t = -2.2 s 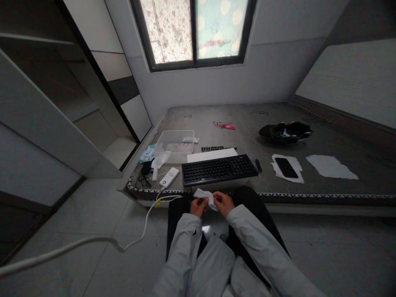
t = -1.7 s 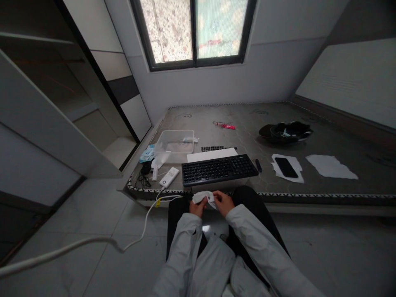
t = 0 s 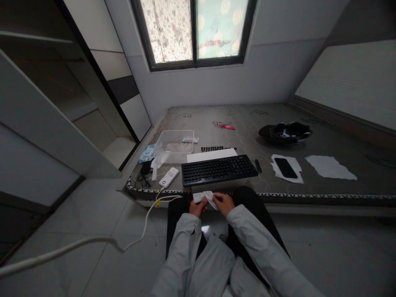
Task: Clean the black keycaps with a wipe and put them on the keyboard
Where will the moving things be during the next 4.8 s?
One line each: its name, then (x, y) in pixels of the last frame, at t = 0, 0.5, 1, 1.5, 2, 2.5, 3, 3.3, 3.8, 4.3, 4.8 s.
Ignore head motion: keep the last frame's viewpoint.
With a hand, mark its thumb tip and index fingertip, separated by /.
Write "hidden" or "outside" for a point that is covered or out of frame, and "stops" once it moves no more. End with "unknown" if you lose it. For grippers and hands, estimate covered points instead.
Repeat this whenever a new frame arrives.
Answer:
black keycap: hidden hidden hidden (217, 188) (219, 187) (221, 186) (224, 177) (225, 170) (224, 161) (217, 157) (216, 160)
left hand: (208, 198)/(207, 201) (207, 198)/(204, 196) (207, 200)/(205, 197) (205, 196)/(204, 196) (207, 196)/(206, 194) (208, 195)/(206, 192) stops
right hand: (212, 197)/(209, 197) (217, 194)/(212, 189) (210, 201)/(210, 197) (217, 190)/(218, 189) (219, 188)/(221, 186) (221, 185)/(223, 185) (225, 176)/(227, 175) (228, 164)/(229, 168) (225, 157)/(226, 160) (218, 156)/(217, 156) (217, 161)/(217, 160)

